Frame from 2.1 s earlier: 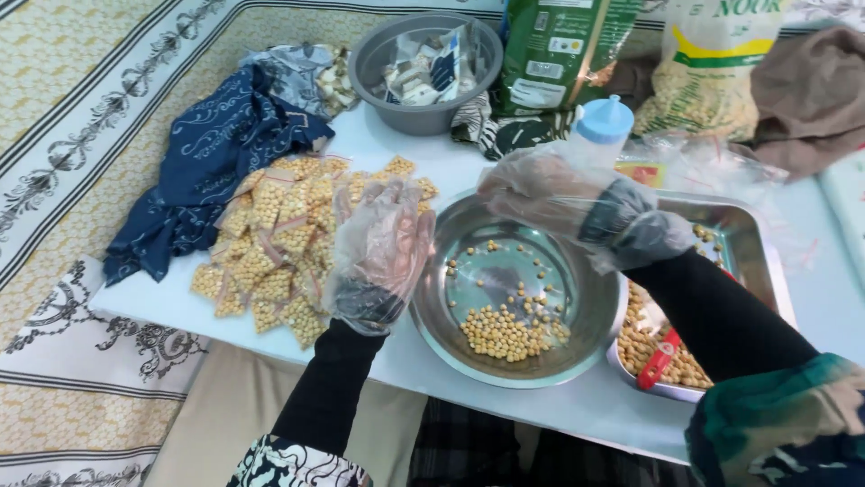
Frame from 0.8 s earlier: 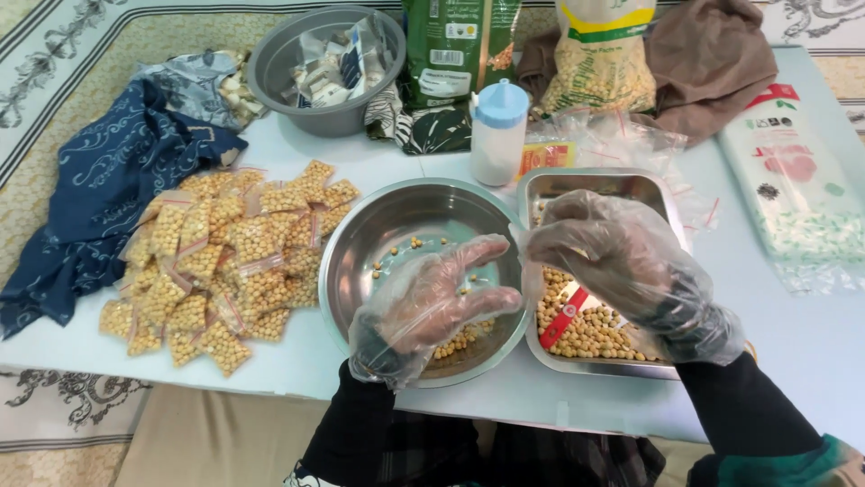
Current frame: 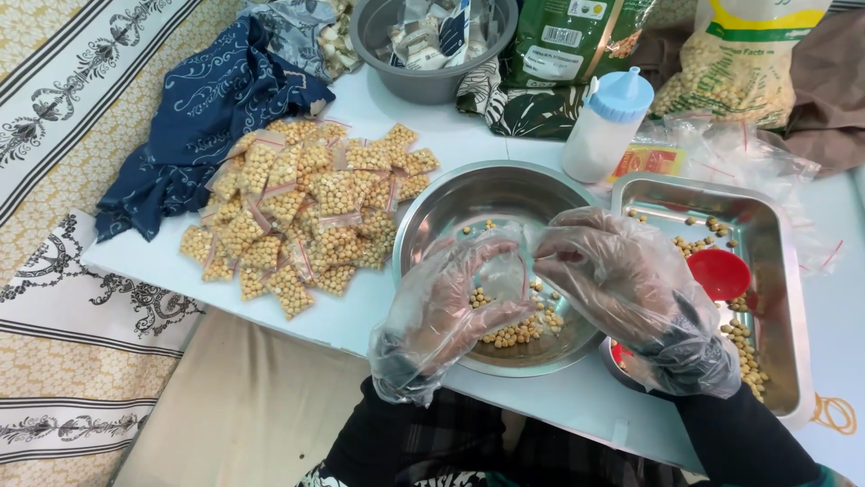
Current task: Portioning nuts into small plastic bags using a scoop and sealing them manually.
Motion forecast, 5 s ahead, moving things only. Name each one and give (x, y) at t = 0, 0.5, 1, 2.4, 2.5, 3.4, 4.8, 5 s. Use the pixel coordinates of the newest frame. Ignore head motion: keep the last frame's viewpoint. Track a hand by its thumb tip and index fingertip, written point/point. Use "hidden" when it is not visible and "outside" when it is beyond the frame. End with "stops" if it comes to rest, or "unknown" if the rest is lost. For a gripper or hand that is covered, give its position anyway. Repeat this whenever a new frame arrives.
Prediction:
small clear zip bag with red seal: (506, 271) (512, 271) (511, 268) (423, 255) (426, 256) (486, 294) (442, 275) (455, 282)
left hand: (530, 311)/(515, 249) (539, 299)/(516, 238) (545, 302)/(512, 242) (453, 276)/(431, 228) (459, 279)/(438, 231) (509, 312)/(495, 266) (470, 305)/(459, 264) (479, 307)/(471, 271)
right hand: (542, 276)/(530, 255) (520, 275)/(527, 272) (518, 269)/(524, 262) (450, 306)/(446, 282) (461, 322)/(469, 298) (531, 299)/(523, 286) (503, 341)/(502, 316) (528, 342)/(527, 308)

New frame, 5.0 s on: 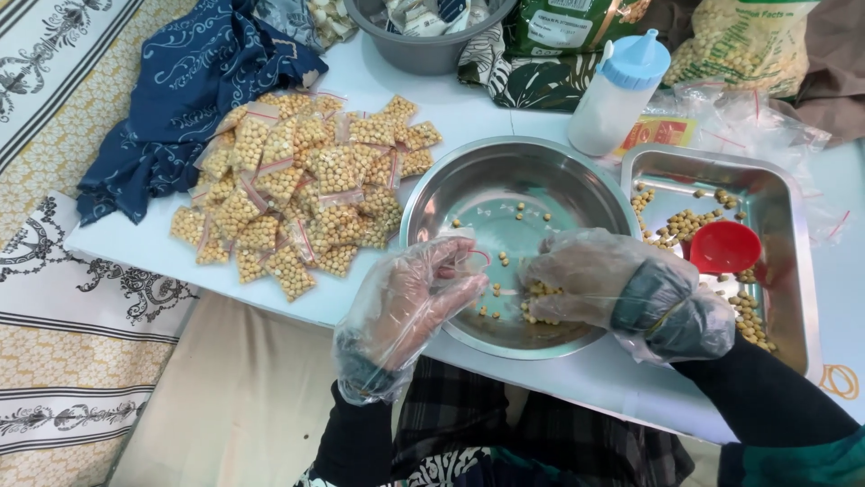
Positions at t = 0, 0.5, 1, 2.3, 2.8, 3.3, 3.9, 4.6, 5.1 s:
small clear zip bag with red seal: (464, 264) (501, 281) (504, 290) (495, 290) (498, 289) (501, 289) (503, 289) (509, 276) (516, 236)
left hand: (490, 289)/(480, 252) (520, 293)/(512, 256) (536, 303)/(519, 264) (518, 305)/(502, 271) (517, 309)/(502, 274) (510, 313)/(502, 279) (519, 309)/(506, 273) (525, 296)/(515, 268) (545, 271)/(535, 200)
right hand: (535, 324)/(533, 289) (543, 296)/(538, 276) (518, 272)/(505, 246) (528, 280)/(524, 267) (535, 278)/(519, 264) (529, 320)/(531, 292) (520, 273)/(507, 266) (523, 253)/(519, 246) (528, 239)/(533, 205)

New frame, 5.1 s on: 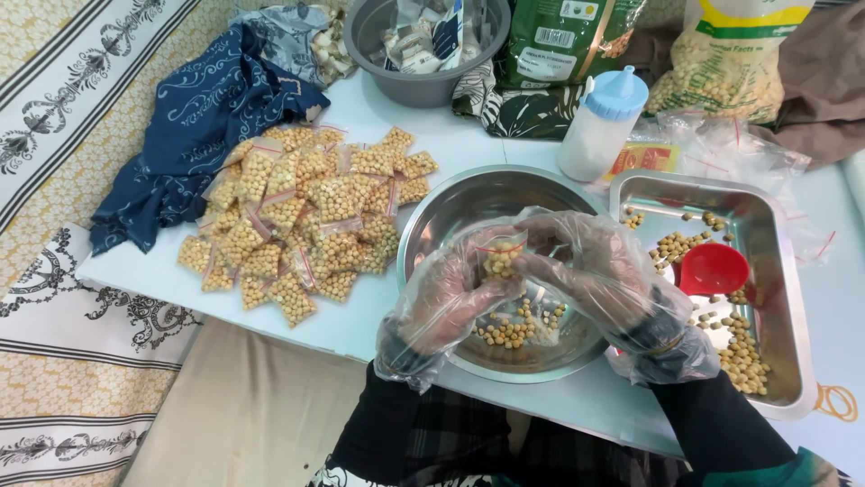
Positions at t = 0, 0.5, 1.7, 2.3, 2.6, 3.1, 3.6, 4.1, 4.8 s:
small clear zip bag with red seal: (501, 257) (521, 236) (548, 222) (529, 234) (527, 237) (524, 257) (525, 267) stops
left hand: (527, 290)/(518, 223) (537, 269)/(524, 205) (556, 246)/(556, 217) (525, 260)/(522, 222) (525, 266)/(522, 228) (525, 265)/(522, 237) (532, 257)/(530, 239) (525, 257)/(521, 246) (512, 259)/(507, 256)
right hand: (512, 260)/(518, 227) (526, 246)/(529, 236) (512, 238)/(518, 231) (513, 261)/(510, 236) (516, 257)/(512, 241) (526, 240)/(516, 229) (523, 242)/(508, 237) (529, 250)/(516, 253) (531, 255)/(527, 254)

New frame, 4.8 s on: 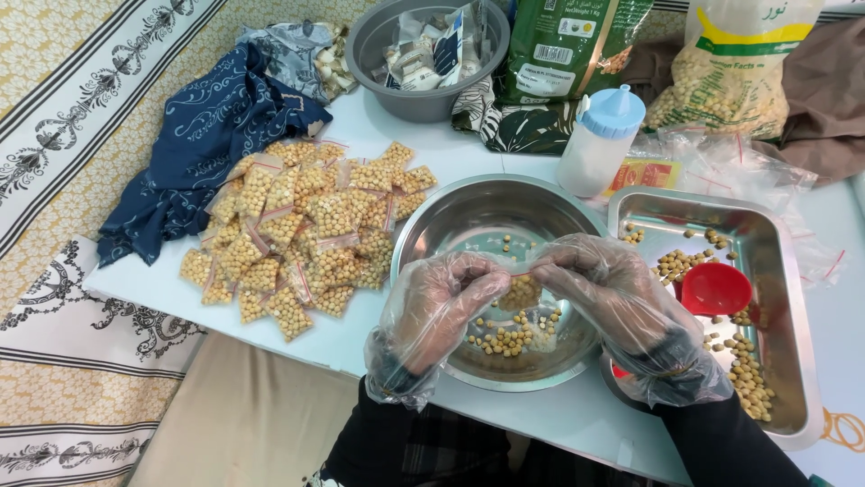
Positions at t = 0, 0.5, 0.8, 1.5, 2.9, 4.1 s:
small clear zip bag with red seal: (519, 289) (522, 294) (524, 299) (528, 292) (356, 200) (343, 224)
left hand: (510, 276)/(506, 273) (522, 280)/(515, 282) (521, 279)/(517, 283) (541, 294)/(531, 285) (333, 240)/(318, 221) (603, 365)/(605, 334)
right hand: (529, 272)/(526, 270) (525, 276)/(516, 276) (531, 276)/(517, 279) (529, 259)/(516, 262) (363, 217)/(382, 210) (668, 350)/(631, 329)

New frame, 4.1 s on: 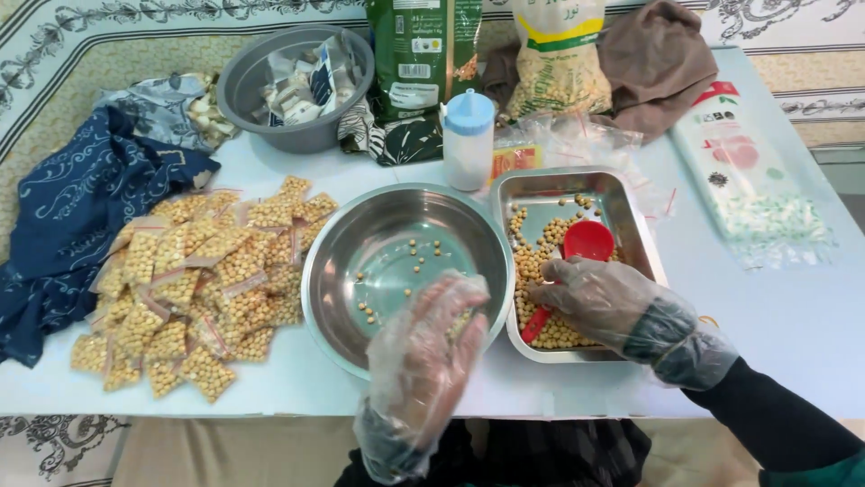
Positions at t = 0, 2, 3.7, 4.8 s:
red plastic scoop: (584, 249) (605, 204) (632, 302) (480, 282)
left hand: (490, 320)/(487, 294) (535, 380)/(551, 348) (512, 297)/(479, 283) (380, 313)/(422, 300)
right hand: (563, 298)/(532, 289) (630, 254)/(623, 223) (679, 290)/(672, 275) (535, 290)/(502, 267)

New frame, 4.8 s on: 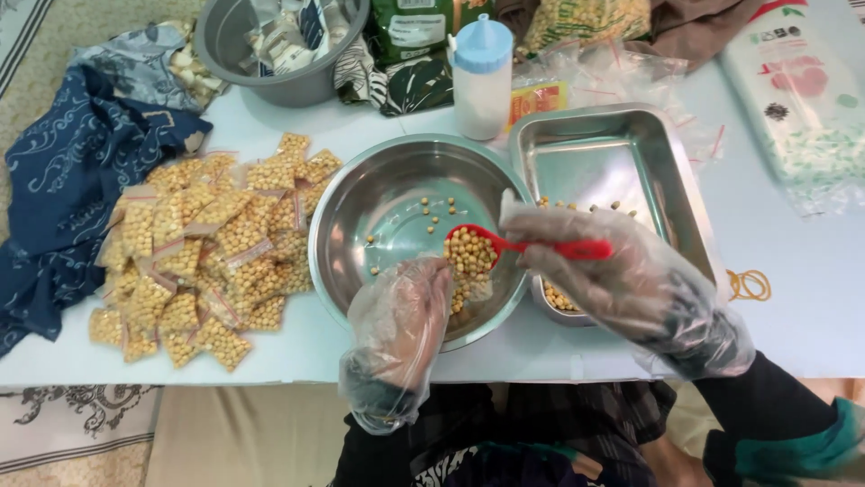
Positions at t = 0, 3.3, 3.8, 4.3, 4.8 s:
red plastic scoop: (489, 246) (614, 264) (493, 265) (580, 163) (614, 216)
left hand: (385, 280)/(429, 264) (534, 310)/(546, 280) (452, 291)/(446, 274) (468, 295)/(460, 274) (503, 301)/(502, 276)
right hand: (551, 254)/(514, 228) (699, 231)/(672, 220) (571, 281)/(531, 258) (606, 180)/(596, 159) (727, 221)/(697, 195)

